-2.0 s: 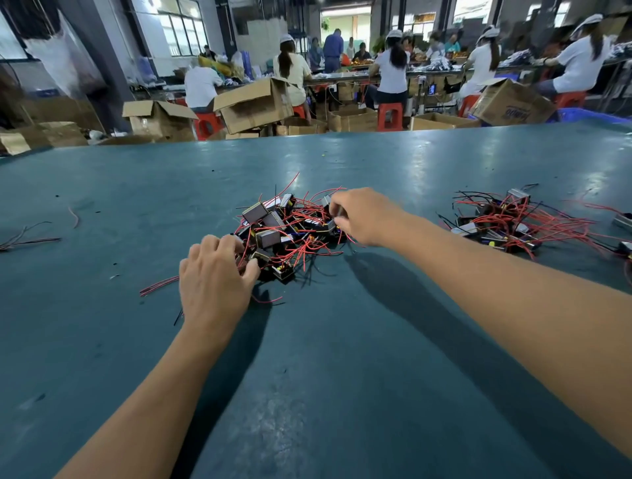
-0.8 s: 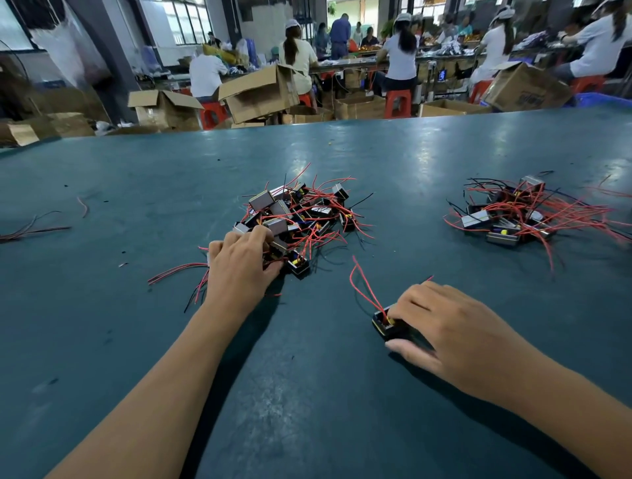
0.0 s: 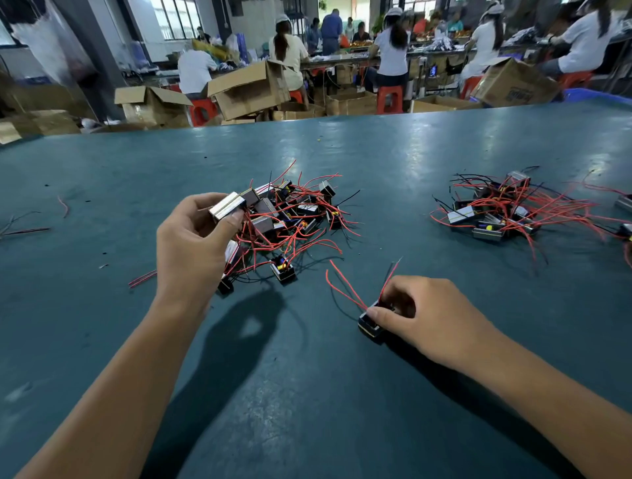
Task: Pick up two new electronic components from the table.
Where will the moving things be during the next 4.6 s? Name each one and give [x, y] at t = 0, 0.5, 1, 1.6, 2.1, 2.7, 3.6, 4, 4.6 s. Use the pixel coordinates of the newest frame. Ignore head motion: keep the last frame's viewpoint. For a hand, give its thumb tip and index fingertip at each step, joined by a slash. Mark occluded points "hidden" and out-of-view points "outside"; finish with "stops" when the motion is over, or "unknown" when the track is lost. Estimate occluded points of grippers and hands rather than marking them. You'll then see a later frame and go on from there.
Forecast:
black electronic module with red and black wires: [375, 324] [389, 330] [408, 332] [413, 330] stops
black electronic module with red and black wires: [227, 206] [165, 188] [305, 250] [257, 232] [227, 281] [256, 289] stops
black electronic module with red and black wires: [283, 270] [283, 270] [283, 270] [283, 270] [283, 270] [281, 266] [269, 283] [309, 275] [367, 292]
left hand: [238, 211]/[232, 200] [169, 181]/[166, 183] [300, 247]/[310, 261] [251, 233]/[249, 245] [221, 258]/[219, 249] [295, 262]/[266, 260] [269, 295]/[272, 274] [301, 292]/[310, 264] [381, 294]/[366, 270]
right hand: [366, 308]/[387, 311] [390, 318]/[371, 323] [397, 325]/[407, 327] [397, 328]/[419, 319] [395, 327]/[414, 318] [399, 328]/[418, 319] [401, 301]/[419, 308] [395, 281]/[406, 292] [374, 286]/[374, 291]

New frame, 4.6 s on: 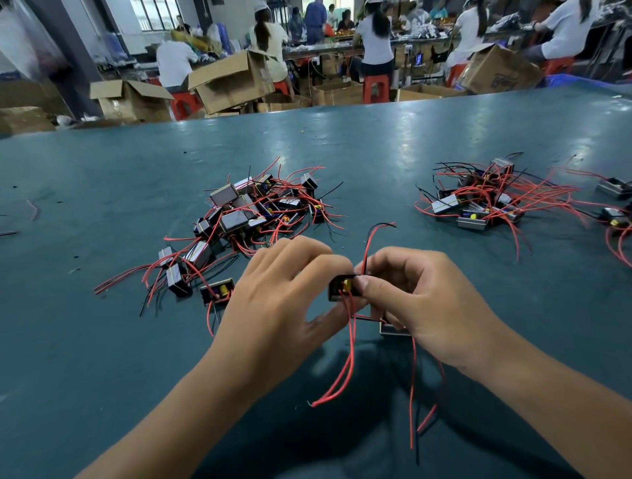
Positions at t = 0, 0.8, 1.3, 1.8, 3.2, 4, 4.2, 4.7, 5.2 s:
black electronic module with red and black wires: [396, 327] [396, 327] [396, 327] [403, 316] [396, 314] stops
black electronic module with red and black wires: [346, 287] [372, 270] [324, 277] [290, 314] [314, 331] [324, 333] stops
left hand: [361, 289]/[344, 265] [214, 209]/[203, 191] [333, 293]/[329, 269] [308, 323]/[310, 300] [329, 318]/[320, 318] [323, 325]/[324, 318] [327, 317]/[321, 316] [334, 323]/[330, 309] [315, 347]/[325, 313]
right hand: [354, 280]/[354, 286] [376, 264]/[386, 269] [368, 259]/[363, 267] [401, 322]/[391, 305] [353, 286]/[362, 289] [389, 291]/[381, 288] [379, 298]/[376, 294] [370, 282]/[389, 287] [375, 272]/[374, 281]

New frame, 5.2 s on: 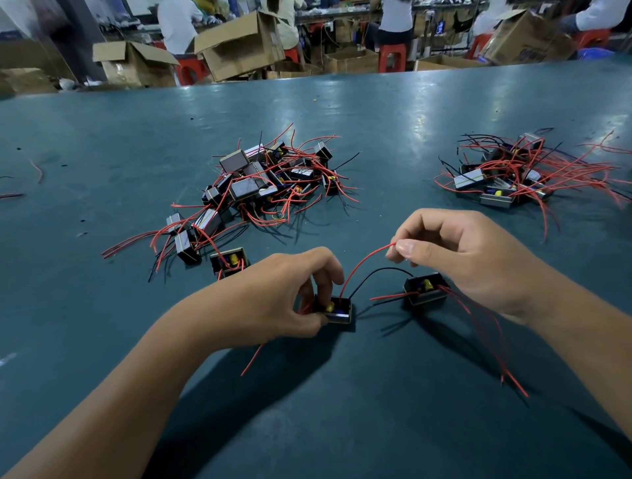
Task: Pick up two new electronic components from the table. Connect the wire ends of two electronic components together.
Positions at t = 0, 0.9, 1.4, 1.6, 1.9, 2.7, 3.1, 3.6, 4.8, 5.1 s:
black electronic module with red and black wires: [335, 311] [332, 310] [334, 309] [334, 309] [335, 309] [322, 303] stops
left hand: [328, 322]/[340, 288] [351, 284]/[340, 291] [350, 281]/[337, 291] [347, 282]/[336, 292] [347, 283]/[336, 292] [333, 266]/[333, 261] [350, 276]/[339, 275] [342, 276]/[332, 281] [338, 277]/[330, 285] [358, 273]/[350, 268]
right hand: [396, 247]/[395, 256] [395, 238]/[402, 245] [405, 257]/[405, 254] [409, 258]/[410, 255] [411, 250]/[418, 251] [391, 254]/[389, 259] [399, 258]/[387, 244] [399, 261]/[400, 260] [411, 254]/[415, 262] [395, 260]/[398, 263]

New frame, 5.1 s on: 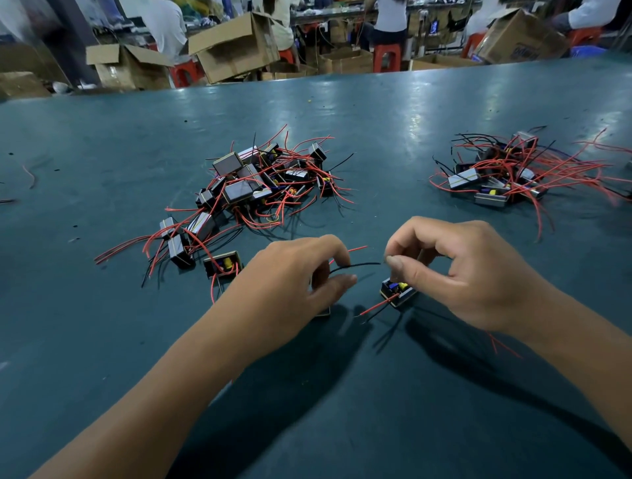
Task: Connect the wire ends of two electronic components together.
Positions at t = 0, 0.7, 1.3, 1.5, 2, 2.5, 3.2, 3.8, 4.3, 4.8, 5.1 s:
black electronic module with red and black wires: [398, 291] [410, 275] [408, 278] [409, 288] [409, 296] [408, 297] [416, 291] [425, 276] [433, 275] [416, 281] [409, 277]
black electronic module with red and black wires: [321, 306] [317, 294] [317, 294] [317, 294] [317, 294] [317, 294] [317, 294] [313, 305] hidden hidden hidden
left hand: [352, 275]/[344, 270] [366, 279]/[355, 276] [359, 273]/[350, 276] [365, 304]/[352, 302] [360, 301]/[354, 297] [362, 304]/[363, 269] [325, 245]/[323, 242] [340, 281]/[336, 266] [367, 268]/[367, 250] [367, 245]/[365, 257] [372, 248]/[368, 263]
right hand: [389, 261]/[392, 265] [402, 289]/[399, 271] [389, 287]/[404, 276] [388, 300]/[406, 283] [376, 309]/[379, 288] [393, 285]/[403, 287] [378, 296]/[377, 295] [394, 271]/[402, 276] [398, 263]/[401, 272] [390, 252]/[389, 256] [387, 247]/[384, 253]

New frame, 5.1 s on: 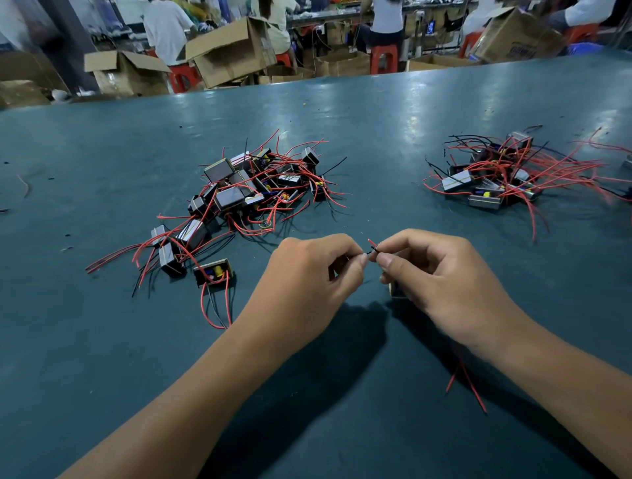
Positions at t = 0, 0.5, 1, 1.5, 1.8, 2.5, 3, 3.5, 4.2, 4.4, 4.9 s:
black electronic module with red and black wires: [399, 286] [401, 282] [402, 282] [402, 281] [398, 283] [398, 284] [384, 295] [384, 297] [402, 284] [406, 279] [383, 298]
black electronic module with red and black wires: hidden hidden hidden hidden [320, 330] [313, 331] [307, 332] stops
left hand: [361, 256]/[357, 271] [362, 258]/[360, 274] [362, 258]/[362, 269] [364, 249]/[363, 256] [366, 249]/[364, 258] [370, 273]/[375, 274] [362, 262]/[359, 262] [359, 263]/[360, 270] [357, 268]/[349, 288] [348, 257]/[357, 264] [360, 268]/[361, 265]
right hand: [377, 255]/[374, 261] [373, 251]/[371, 260] [374, 250]/[374, 257] [374, 253]/[377, 261] [369, 261]/[372, 269] [374, 266]/[375, 275] [368, 285]/[372, 290] [370, 289]/[375, 295] [367, 284]/[370, 292] [367, 278]/[377, 289] [365, 286]/[372, 295]

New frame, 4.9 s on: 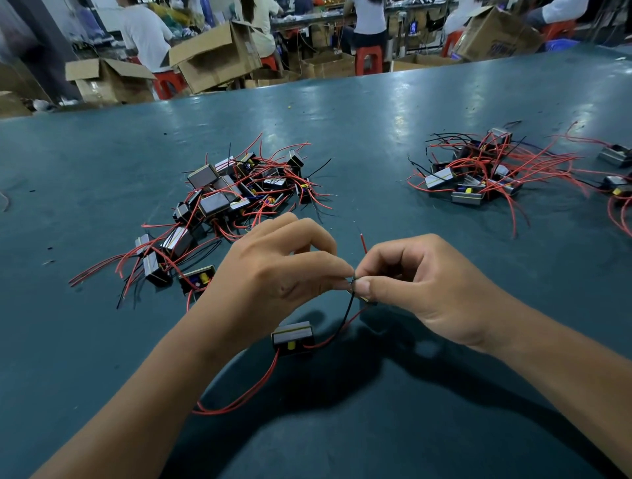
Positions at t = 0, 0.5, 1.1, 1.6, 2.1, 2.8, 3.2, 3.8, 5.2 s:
black electronic module with red and black wires: [369, 298] [368, 298] [390, 281] [385, 293] [393, 298] [381, 302] [385, 293] [379, 302] [383, 314]
black electronic module with red and black wires: [293, 338] [293, 338] [304, 339] [306, 344] [301, 355] [288, 341] [281, 337] [280, 343] [301, 350]
left hand: [343, 269]/[345, 266] [349, 265]/[344, 266] [353, 268]/[345, 287] [343, 326]/[347, 327] [339, 329]/[331, 343] [321, 291]/[317, 296] [323, 278]/[309, 288] [337, 272]/[328, 273] [343, 260]/[331, 280]
right hand: [350, 287]/[357, 296] [355, 289]/[357, 295] [351, 282]/[363, 292] [372, 282]/[382, 295] [378, 285]/[384, 297] [357, 256]/[354, 286] [394, 219]/[393, 230] [355, 273]/[358, 274] [350, 263]/[348, 266]

